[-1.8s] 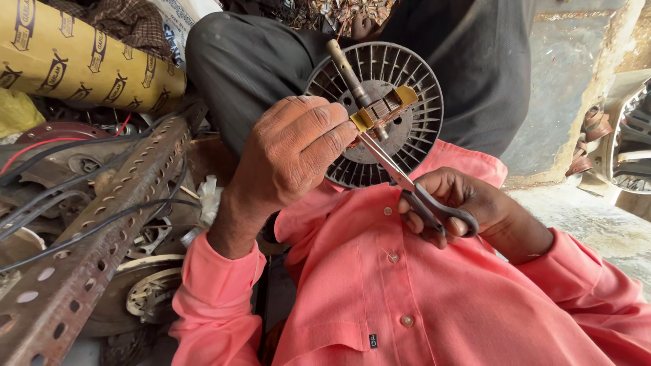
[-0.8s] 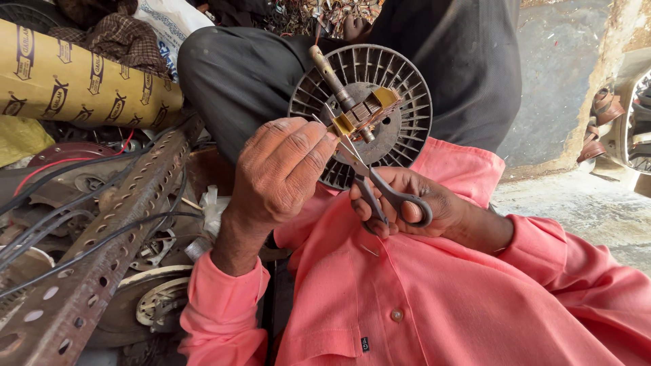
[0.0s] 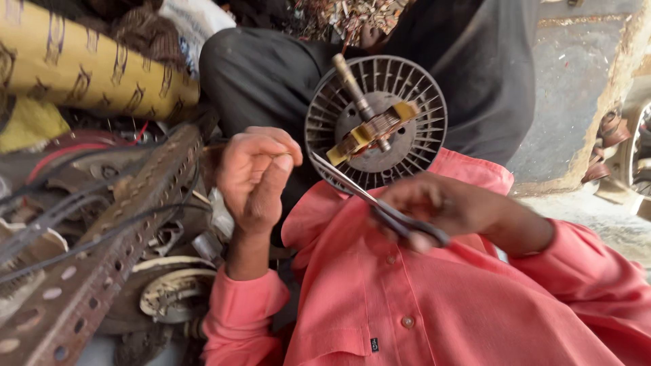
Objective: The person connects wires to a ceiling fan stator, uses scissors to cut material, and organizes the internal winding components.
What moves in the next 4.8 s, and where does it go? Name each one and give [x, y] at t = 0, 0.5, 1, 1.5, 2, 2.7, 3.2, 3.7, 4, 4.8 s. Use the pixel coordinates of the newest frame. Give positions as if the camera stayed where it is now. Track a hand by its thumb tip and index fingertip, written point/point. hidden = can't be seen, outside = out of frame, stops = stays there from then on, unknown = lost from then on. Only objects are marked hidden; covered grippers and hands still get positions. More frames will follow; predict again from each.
scissors with dark handles: [378, 206] [401, 194] [373, 189] [365, 193] [384, 205] [430, 173] stops
ceiling fan stator with shaft: [374, 129] [375, 123] [379, 122] [379, 125] [375, 129] [374, 127] [386, 114] stops
left hand: [303, 156]/[296, 152] [340, 164]/[339, 153] [335, 155]/[334, 148] [334, 157]/[334, 151] [314, 154]/[314, 144] [370, 154]/[339, 114] [380, 127]/[359, 78] [385, 134]/[368, 96] [384, 128]/[371, 117] [381, 125]/[376, 111]
right hand: [420, 250]/[381, 229] [446, 227]/[401, 214] [403, 222]/[378, 202] [376, 233]/[358, 209] [401, 254]/[376, 219] [463, 203]/[439, 173] [511, 248]/[505, 213] unknown

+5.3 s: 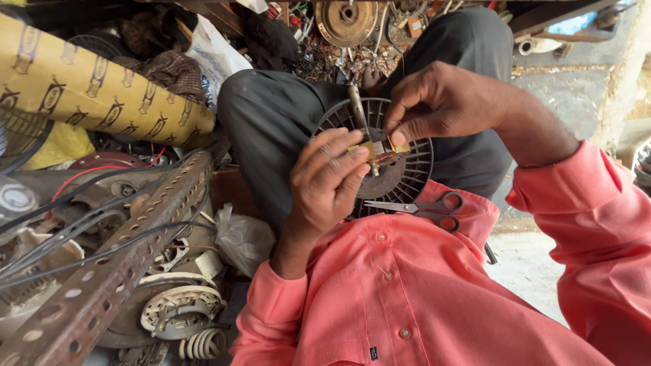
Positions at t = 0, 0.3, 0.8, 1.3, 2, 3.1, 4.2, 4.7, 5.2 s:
ceiling fan stator with shaft: [374, 150] [350, 160] stops
thin copper winding wire: [403, 71] [366, 93] [372, 96] [377, 100] [344, 122] hidden hidden hidden hidden
left hand: [365, 158]/[359, 144] [373, 111]/[364, 111] [405, 161]/[400, 158] [380, 119]/[369, 113] [368, 120]/[364, 112] [375, 116]/[368, 108] [377, 108]/[371, 105] [385, 125]/[374, 120] [380, 144]/[377, 130]
right hand: [396, 141]/[387, 134] [384, 99]/[384, 92] [455, 132]/[466, 118] [400, 127]/[395, 120] [409, 164]/[408, 161] [401, 138]/[410, 128] [396, 110]/[401, 106] [389, 97]/[393, 91] [390, 109]/[389, 103]

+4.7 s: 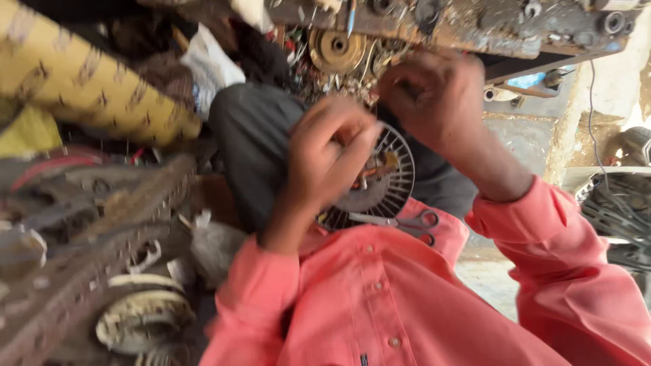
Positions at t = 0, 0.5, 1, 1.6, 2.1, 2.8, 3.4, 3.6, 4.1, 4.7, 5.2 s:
left hand: [378, 144]/[369, 139] [373, 160]/[371, 147] [368, 173]/[367, 160] [366, 178]/[364, 167] [366, 174]/[365, 164] [364, 179]/[362, 174] [378, 181]/[372, 178] [369, 122]/[357, 121] [364, 148]/[357, 146] [367, 151]/[358, 148] [362, 187]/[360, 173]
right hand: [381, 120]/[385, 115] [380, 132]/[380, 126] [398, 140]/[400, 134] [401, 145]/[400, 139] [418, 186]/[422, 182] [400, 139]/[403, 133] [396, 148]/[401, 140] [380, 130]/[382, 125] [377, 128]/[380, 125] [378, 119]/[381, 116] [385, 136]/[388, 129]

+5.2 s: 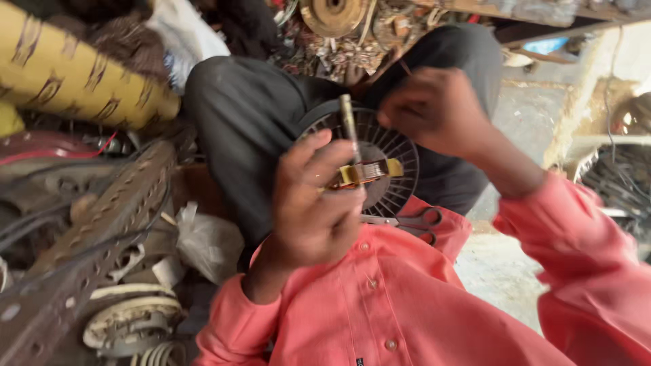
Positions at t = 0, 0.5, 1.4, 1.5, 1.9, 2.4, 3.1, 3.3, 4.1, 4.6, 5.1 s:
ceiling fan stator with shaft: [364, 173] [376, 170] [379, 172] [375, 172] [370, 167] stops
left hand: [362, 192]/[360, 179] [359, 187]/[352, 174] [362, 178]/[360, 166] [362, 178]/[359, 166] [378, 133]/[369, 122] [378, 124]/[366, 117] [377, 124]/[368, 114] [364, 164]/[369, 151] [372, 135]/[364, 135] [380, 177]/[378, 169] [367, 183]/[370, 168]
right hand: [389, 124]/[392, 116] [378, 183]/[393, 165] [387, 170]/[357, 151] [386, 163]/[365, 151] [388, 153]/[390, 141] [396, 100]/[397, 94] [394, 150]/[387, 148] [415, 163]/[406, 160] [393, 100]/[396, 93] [394, 111]/[397, 104] [411, 146]/[416, 139]

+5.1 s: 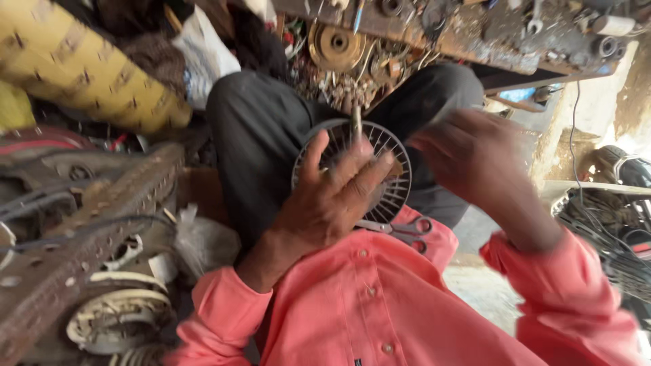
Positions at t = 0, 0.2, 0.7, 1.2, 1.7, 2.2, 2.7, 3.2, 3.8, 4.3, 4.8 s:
thin copper winding wire: [406, 101] [406, 103] [407, 110] hidden hidden hidden hidden hidden hidden hidden [361, 159]
left hand: [367, 187]/[370, 173] [385, 146]/[376, 138] [364, 195]/[365, 183] [377, 139]/[372, 131] [378, 126]/[369, 122] [381, 148]/[378, 142] [386, 178]/[380, 173] [378, 188]/[381, 161] [379, 186]/[378, 159] [361, 160]/[363, 149] [368, 157]/[369, 151]
right hand: [403, 163]/[408, 157] [394, 124]/[397, 124] [405, 174]/[401, 171] [384, 175]/[391, 171] [400, 123]/[400, 120] [392, 123]/[394, 121] [390, 141]/[392, 133] [413, 165]/[412, 157] [404, 163]/[405, 151] [405, 189]/[406, 182] [400, 221]/[393, 216]

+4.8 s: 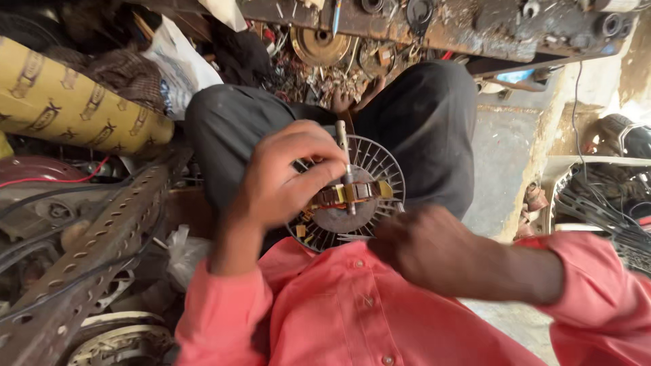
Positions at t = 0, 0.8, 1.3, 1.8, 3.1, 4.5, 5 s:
ceiling fan stator with shaft: [349, 192] [366, 183] [365, 190] [361, 195] [340, 205] stops
thin copper winding wire: [346, 175] hidden hidden [367, 180] [429, 105] [324, 160] hidden
left hand: [351, 177]/[352, 169] [376, 207]/[374, 198] [354, 210]/[345, 192] [355, 198]/[346, 185] [360, 208]/[358, 197] [354, 165]/[353, 156] [361, 148]/[351, 142]
right hand: [391, 233]/[384, 228] [344, 132]/[348, 113] [378, 193]/[352, 170] [374, 189]/[365, 180] [412, 194]/[417, 202] [382, 208]/[383, 206] [380, 167]/[379, 166]

